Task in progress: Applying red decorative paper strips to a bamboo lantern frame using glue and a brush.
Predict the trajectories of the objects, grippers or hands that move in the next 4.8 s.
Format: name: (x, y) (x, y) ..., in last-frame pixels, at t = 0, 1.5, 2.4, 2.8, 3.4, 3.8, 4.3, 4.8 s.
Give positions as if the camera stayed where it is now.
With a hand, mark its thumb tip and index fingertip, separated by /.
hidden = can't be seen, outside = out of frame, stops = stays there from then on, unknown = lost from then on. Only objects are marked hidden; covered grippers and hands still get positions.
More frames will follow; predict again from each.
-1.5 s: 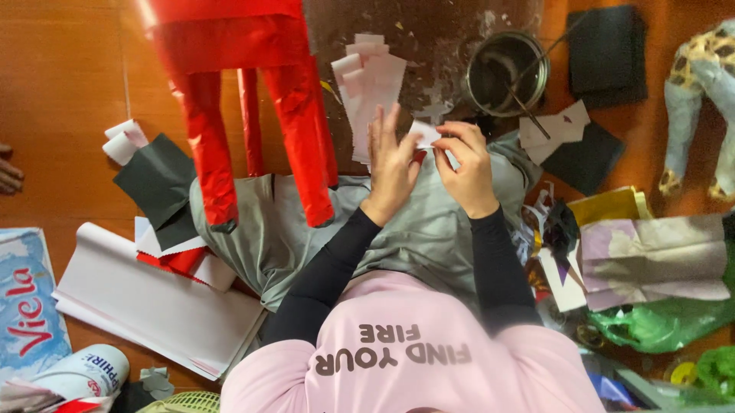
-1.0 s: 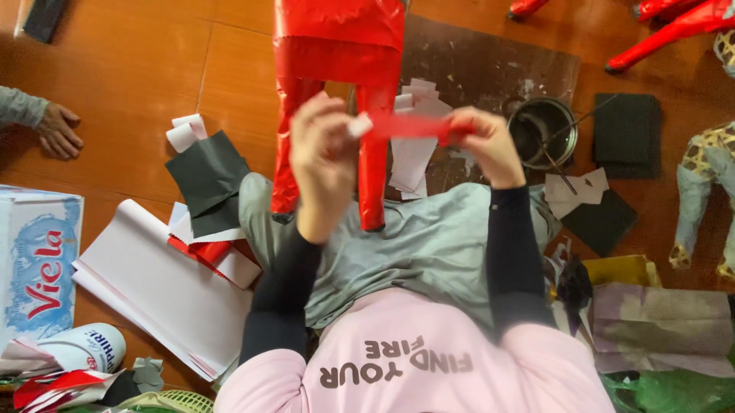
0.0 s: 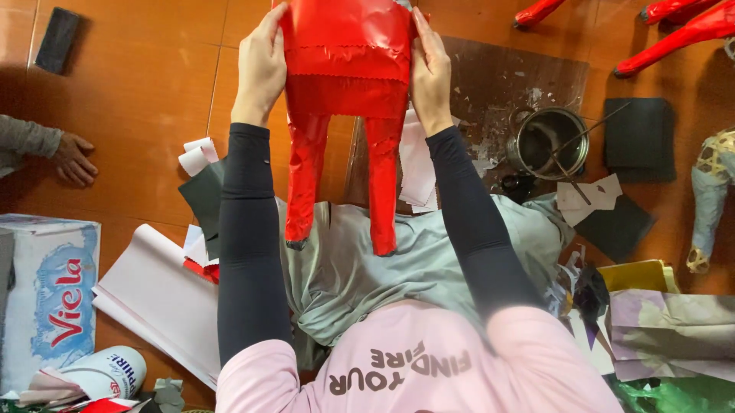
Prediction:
bamboo animal lantern frame with red and white paper: (347, 75) (349, 82) (334, 86) (296, 124) (297, 124) (271, 125) stops
left hand: (279, 27)/(284, 4) (272, 45)/(294, 35) (298, 184)/(279, 131) (292, 166)/(287, 152) (300, 170)/(294, 162) (289, 186)/(291, 190) (407, 212)/(410, 211) (392, 191)/(397, 188)
right hand: (417, 42)/(416, 11) (414, 67)/(397, 46) (373, 209)/(372, 134) (354, 184)/(349, 168) (352, 177)/(352, 150) (426, 185)/(430, 178) (429, 195)/(429, 192) (428, 215)/(429, 205)

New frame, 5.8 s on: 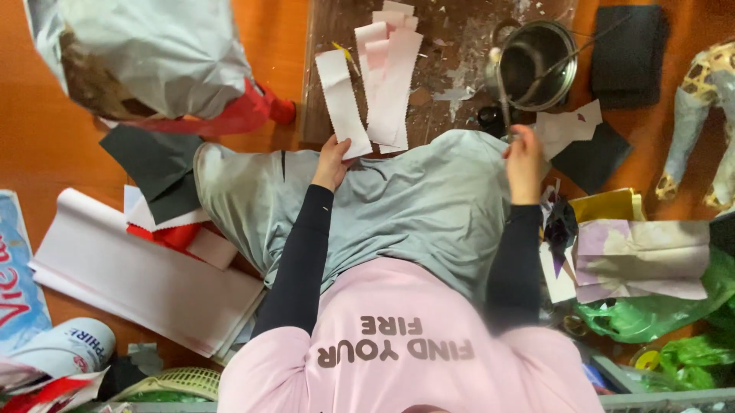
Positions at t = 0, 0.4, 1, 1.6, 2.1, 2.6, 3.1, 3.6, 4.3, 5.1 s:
red paper strip with white back: (342, 102) (346, 111) (345, 107) (348, 108) (350, 109) (347, 107) (366, 128) (331, 169) (198, 135) (237, 97)
thin wooden glue brush: (503, 95) (346, 104) (376, 194) (353, 95) (362, 83) (479, 95) (539, 143) stops
left hand: (348, 138)/(350, 130) (350, 146)/(354, 135) (347, 145)/(356, 135) (349, 145)/(355, 134) (352, 147)/(358, 136) (348, 145)/(354, 134) (359, 157)/(367, 144) (304, 186)/(301, 176) (53, 105)/(73, 91) (112, 93)/(107, 58)
right hand: (513, 139)/(509, 126) (385, 125)/(374, 115) (397, 207)/(390, 197) (377, 134)/(368, 114) (378, 118)/(371, 99) (485, 108)/(493, 82) (383, 171)/(364, 162) (347, 162)/(347, 152) (275, 91)/(273, 94) (311, 56)/(283, 51)

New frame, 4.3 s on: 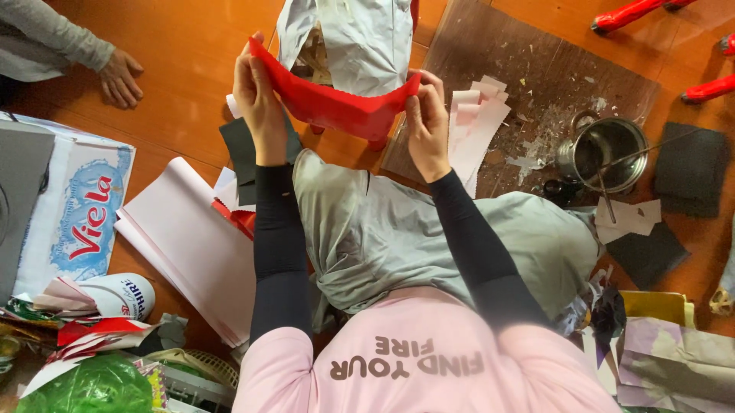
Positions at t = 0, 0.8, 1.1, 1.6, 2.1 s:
bamboo animal lantern frame with red and white paper: (347, 52) (347, 52) (347, 52) (347, 52) (330, 34)
red paper strip with white back: (335, 111) (355, 103) (355, 100) (338, 102) (332, 93)
left hand: (251, 58)/(265, 55) (276, 70)/(283, 47) (280, 61)/(289, 47) (252, 83)/(258, 41) (241, 72)/(252, 34)
right hand: (409, 94)/(404, 98) (424, 89)/(397, 84) (419, 84)/(414, 62) (415, 85)/(424, 30) (400, 55)/(403, 14)

